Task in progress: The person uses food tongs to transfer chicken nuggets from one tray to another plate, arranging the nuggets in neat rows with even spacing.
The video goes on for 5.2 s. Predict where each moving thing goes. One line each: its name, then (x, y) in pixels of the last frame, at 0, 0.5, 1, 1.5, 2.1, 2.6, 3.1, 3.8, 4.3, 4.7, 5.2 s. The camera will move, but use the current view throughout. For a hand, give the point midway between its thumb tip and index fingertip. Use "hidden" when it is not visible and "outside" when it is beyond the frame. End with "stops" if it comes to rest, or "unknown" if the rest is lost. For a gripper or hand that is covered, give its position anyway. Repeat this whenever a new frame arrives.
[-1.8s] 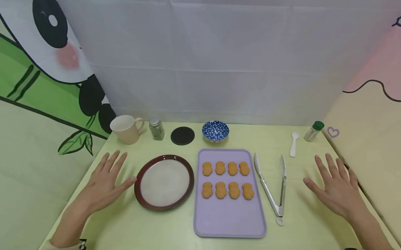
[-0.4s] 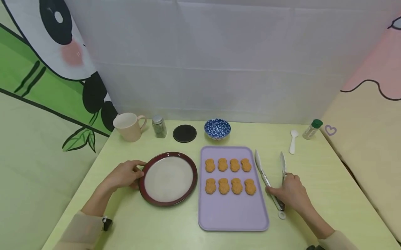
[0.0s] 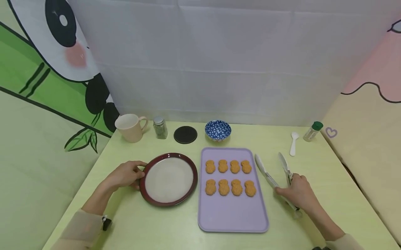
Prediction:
metal food tongs: (281, 180) (289, 170) (270, 157) (242, 158) (235, 159) (227, 156) (187, 160) (176, 163) (192, 158) (233, 155) (248, 161)
chicken nugget: (211, 167) (211, 167) (211, 167) (211, 167) (210, 166) (203, 161) (163, 166) (156, 169) stops
right hand: (277, 186) (284, 174) (268, 159) (242, 158) (234, 157) (226, 155) (186, 159) (178, 164) (192, 156) (232, 154) (247, 159)

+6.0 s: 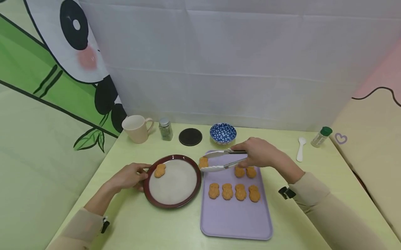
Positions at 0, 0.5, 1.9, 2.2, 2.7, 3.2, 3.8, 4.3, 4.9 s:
metal food tongs: (228, 159) (191, 163) (258, 165) (263, 166) (262, 165) (229, 160) (201, 165) (202, 165) (251, 162)
chicken nugget: (204, 163) (171, 168) stops
chicken nugget: (239, 172) (239, 172) (239, 172) (239, 172) (239, 169) (203, 164) (180, 169) stops
right hand: (228, 159) (192, 161) (258, 163) (264, 164) (265, 164) (229, 160) (201, 163) (201, 163) (251, 161)

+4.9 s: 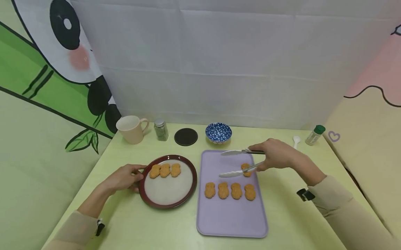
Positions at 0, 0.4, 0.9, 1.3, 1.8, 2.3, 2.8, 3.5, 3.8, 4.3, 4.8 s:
metal food tongs: (246, 161) (272, 164) (270, 165) (249, 159) (209, 161) (205, 163) (207, 163) (235, 183) (236, 185) (231, 180) (184, 178)
chicken nugget: (246, 170) (246, 170) (246, 170) (225, 163) (188, 167) (185, 168) stops
chicken nugget: (210, 190) (210, 190) (210, 190) (210, 190) (210, 190) (210, 190) (210, 190) (210, 190) (210, 190) (205, 184) (160, 183)
right hand: (246, 160) (272, 163) (271, 163) (251, 158) (211, 160) (204, 162) (208, 162) (235, 180) (237, 183) (233, 180) (187, 176)

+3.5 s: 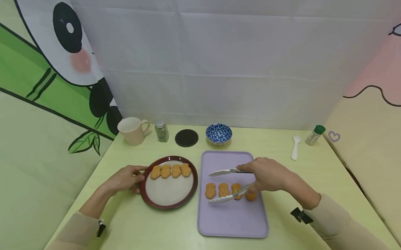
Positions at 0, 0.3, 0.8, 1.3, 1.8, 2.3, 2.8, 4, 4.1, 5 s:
metal food tongs: (236, 183) (237, 185) (232, 180) (185, 178) (174, 181) (176, 183) (224, 181) (239, 179) (228, 178) (186, 183)
chicken nugget: (211, 190) (211, 190) (206, 185) (161, 184) (152, 188) stops
chicken nugget: (224, 190) (224, 190) (224, 190) (224, 190) (224, 190) (224, 190) (224, 190) (211, 184) (200, 182) (163, 188)
right hand: (236, 180) (238, 183) (233, 179) (188, 176) (176, 181) (178, 181) (224, 179) (240, 179) (230, 177) (187, 180)

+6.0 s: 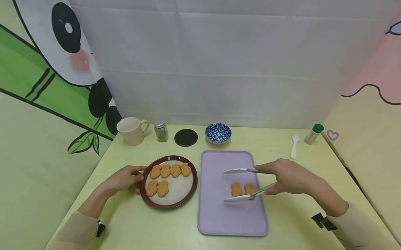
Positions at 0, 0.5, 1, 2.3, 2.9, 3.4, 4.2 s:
metal food tongs: (253, 183) (263, 185) (249, 180) (199, 183) (241, 182) (276, 188) (257, 181)
chicken nugget: (236, 190) (236, 189) (222, 183) (174, 187) stops
chicken nugget: (250, 191) (250, 191) (250, 191) (250, 191) (250, 191) (250, 191) (229, 184)
right hand: (253, 181) (265, 184) (251, 179) (199, 182) (241, 180) (279, 186) (259, 180)

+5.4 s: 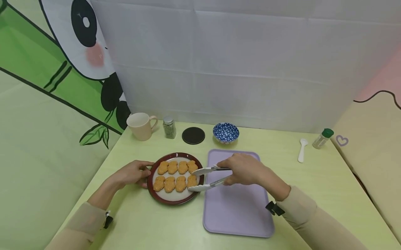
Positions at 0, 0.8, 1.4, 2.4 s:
metal food tongs: (214, 176) (243, 167) (298, 172) (296, 184)
right hand: (215, 176) (245, 168) (294, 174) (293, 186)

